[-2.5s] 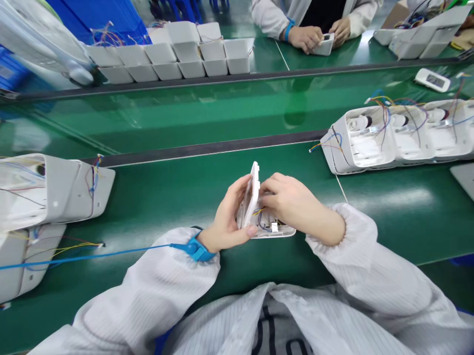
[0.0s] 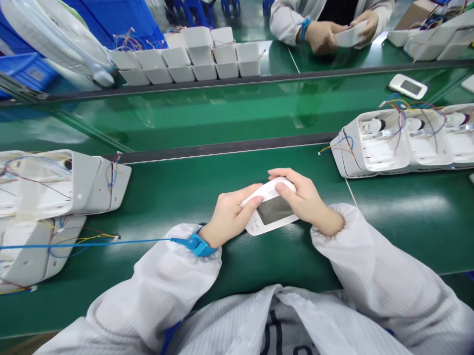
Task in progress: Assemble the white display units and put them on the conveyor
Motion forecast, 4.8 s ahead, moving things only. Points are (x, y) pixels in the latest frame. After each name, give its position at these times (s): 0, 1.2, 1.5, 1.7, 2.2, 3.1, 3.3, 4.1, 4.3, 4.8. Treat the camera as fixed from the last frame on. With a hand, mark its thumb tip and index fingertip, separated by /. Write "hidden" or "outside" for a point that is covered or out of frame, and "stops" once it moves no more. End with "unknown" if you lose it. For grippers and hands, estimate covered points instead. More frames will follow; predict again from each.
white display front panel: (272, 208) (271, 203) (263, 200) (252, 180) (253, 185) (261, 187) (268, 182) (200, 104) (175, 86) (175, 86)
white base housing with wires: (271, 193) (269, 190) (261, 186) (257, 165) (254, 199) (259, 198) (261, 161) (203, 117) (175, 93) (175, 93)
left hand: (261, 198)/(267, 189) (256, 193)/(258, 184) (254, 189)/(257, 180) (234, 179)/(241, 169) (267, 216)/(244, 168) (270, 213)/(251, 179) (261, 201)/(243, 165) (192, 116)/(195, 119) (215, 132)/(207, 122) (275, 183)/(284, 179)
right hand: (274, 184)/(268, 174) (271, 183)/(272, 175) (276, 179)/(271, 168) (273, 185)/(267, 168) (264, 210)/(262, 184) (264, 205)/(258, 188) (281, 181)/(273, 166) (259, 197)/(256, 193) (259, 200)/(255, 195) (260, 202)/(262, 202)

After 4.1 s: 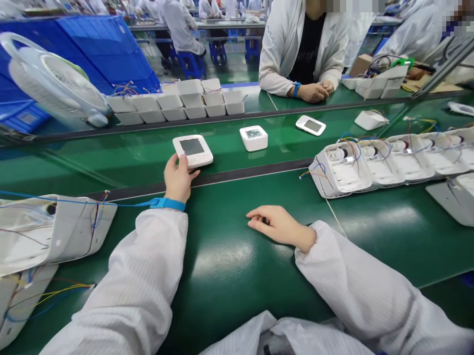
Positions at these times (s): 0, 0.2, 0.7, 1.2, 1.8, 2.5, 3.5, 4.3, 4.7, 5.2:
white display front panel: (193, 149) (8, 159) stops
white base housing with wires: (195, 161) (16, 170) stops
left hand: (185, 153)/(187, 154) (206, 165)/(199, 156) (263, 209)/(272, 204) (263, 208)/(271, 208) (263, 208)/(271, 208) (263, 208)/(271, 208) (266, 206)/(269, 208) (259, 207)/(268, 204) (260, 220)/(260, 201) (247, 205)/(253, 201)
right hand: (249, 224)/(246, 220) (249, 227)/(246, 222) (250, 229)/(252, 229) (250, 228)/(255, 231) (250, 228)/(255, 230) (251, 229)/(255, 231) (242, 231)/(250, 227) (249, 221)/(247, 220) (257, 188)/(256, 187) (240, 144)/(248, 135)

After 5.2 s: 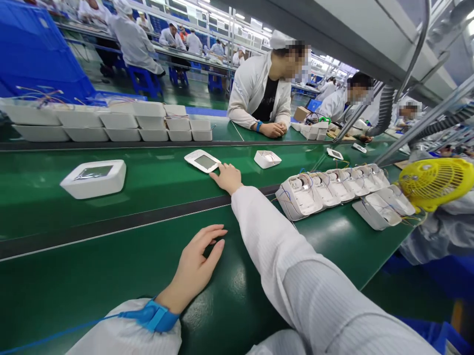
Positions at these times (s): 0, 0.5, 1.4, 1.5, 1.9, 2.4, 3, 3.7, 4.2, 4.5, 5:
white display front panel: (203, 161) (193, 159) (182, 226) (185, 224) (151, 225) (215, 252) (212, 259) (221, 263) (222, 262) (227, 267) (227, 267)
white base housing with wires: (267, 159) (267, 159) (250, 159) (249, 158) (232, 241) (255, 279) stops
left hand: (223, 240)/(227, 234) (217, 232)/(221, 229) (180, 224)/(197, 209) (185, 225)/(198, 211) (161, 230)/(166, 210) (227, 266)/(230, 241) (222, 279)/(232, 246) (231, 280)/(233, 253) (232, 279)/(235, 249) (231, 286)/(237, 252) (232, 284)/(239, 251)
right hand: (209, 172)/(217, 164) (197, 167)/(203, 166) (239, 167)/(243, 157) (240, 166)/(241, 161) (243, 218)/(254, 226) (239, 232)/(240, 238) (242, 241)/(243, 246) (236, 255)/(241, 262) (236, 252)/(244, 256) (238, 263)/(236, 232) (237, 260)/(237, 232)

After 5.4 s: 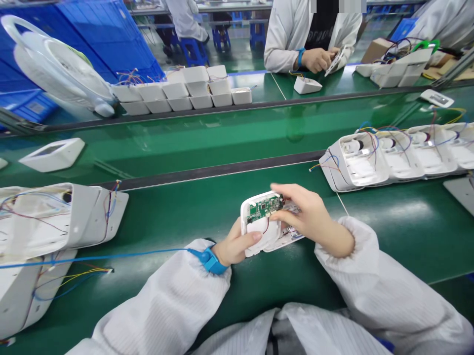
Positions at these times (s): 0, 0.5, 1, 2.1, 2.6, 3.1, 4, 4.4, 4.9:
white display front panel: (261, 221) (277, 200) (263, 197) (254, 209) (255, 209) (259, 209) stops
left hand: (263, 235)/(274, 212) (277, 237)/(260, 186) (264, 229)/(254, 186) (258, 243)/(256, 193) (258, 240)/(265, 200) (261, 241)/(268, 200) (266, 239)/(268, 196) (263, 239)/(267, 198) (264, 241)/(265, 194)
right hand: (269, 215)/(270, 193) (274, 217)/(273, 224) (284, 196)/(283, 191) (269, 212)/(268, 211) (270, 212)/(269, 214) (272, 212)/(269, 217) (272, 213)/(271, 217) (272, 217)/(273, 216) (281, 224)/(276, 228)

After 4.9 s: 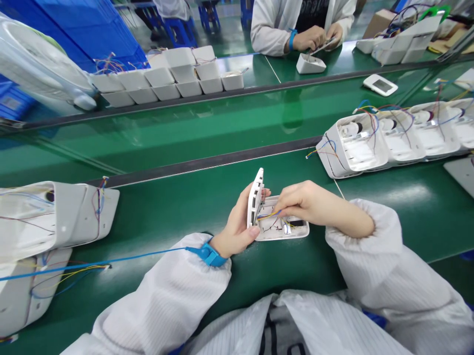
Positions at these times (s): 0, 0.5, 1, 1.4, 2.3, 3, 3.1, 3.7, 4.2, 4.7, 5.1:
white display front panel: (256, 199) (280, 208) (292, 222) (290, 227) hidden (256, 209) (259, 210) (245, 187) hidden (239, 196) (268, 165)
white base housing with wires: (281, 221) (281, 221) (287, 228) (286, 231) (265, 196) (260, 188) (261, 191) (255, 170) (248, 205) (247, 203) (275, 172)
left hand: (258, 232)/(258, 184) (276, 239)/(268, 188) (281, 248)/(289, 204) (284, 250)/(284, 195) (259, 205)/(264, 192) (248, 197)/(253, 187) (248, 196)/(253, 187) (227, 188)/(235, 175) (268, 218)/(245, 182) (266, 208)/(244, 182) (287, 246)/(294, 230)
right hand: (276, 213)/(271, 218) (277, 203)/(277, 208) (283, 179)/(276, 176) (271, 183)/(267, 183) (273, 189)/(269, 174) (272, 185)/(269, 174) (270, 186)/(268, 178) (264, 200)/(259, 185) (263, 211)/(256, 192) (263, 207)/(255, 189) (293, 158)/(289, 164)

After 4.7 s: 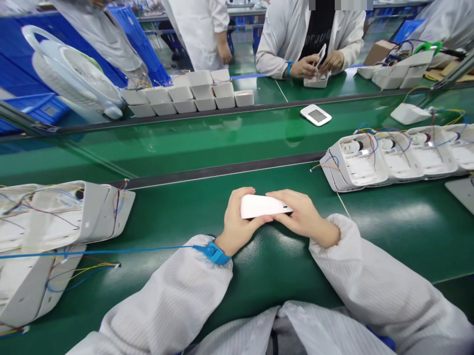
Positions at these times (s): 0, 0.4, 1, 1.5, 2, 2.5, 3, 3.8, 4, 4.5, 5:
white display front panel: (265, 197) (278, 176) (197, 129) stops
white base housing with wires: (264, 206) (282, 182) (199, 139) stops
white display front panel: (315, 115) (315, 115) (315, 115) (315, 115) (286, 119) (245, 149) (243, 180) (239, 186) (234, 190) (253, 213) (248, 215)
white base housing with wires: hidden hidden hidden hidden hidden hidden hidden (405, 214) (302, 226) (281, 238) (281, 238)
left hand: (272, 216)/(253, 190) (291, 255)/(298, 240) (316, 308)/(318, 306) (320, 299)/(325, 280) (315, 292)/(327, 277) (248, 182)/(256, 191) (251, 187)/(257, 172) (243, 188)/(252, 176) (236, 196)/(246, 180) (256, 225)/(262, 204) (252, 227)/(262, 210)
right hand: (269, 214)/(263, 197) (298, 170)/(294, 176) (246, 169)/(246, 166) (264, 126)/(269, 125) (274, 131)/(277, 123) (262, 158)/(263, 145) (403, 193)/(404, 185) (412, 238)/(421, 242) (326, 248)/(325, 249) (271, 199)/(272, 208) (270, 204)/(271, 205)

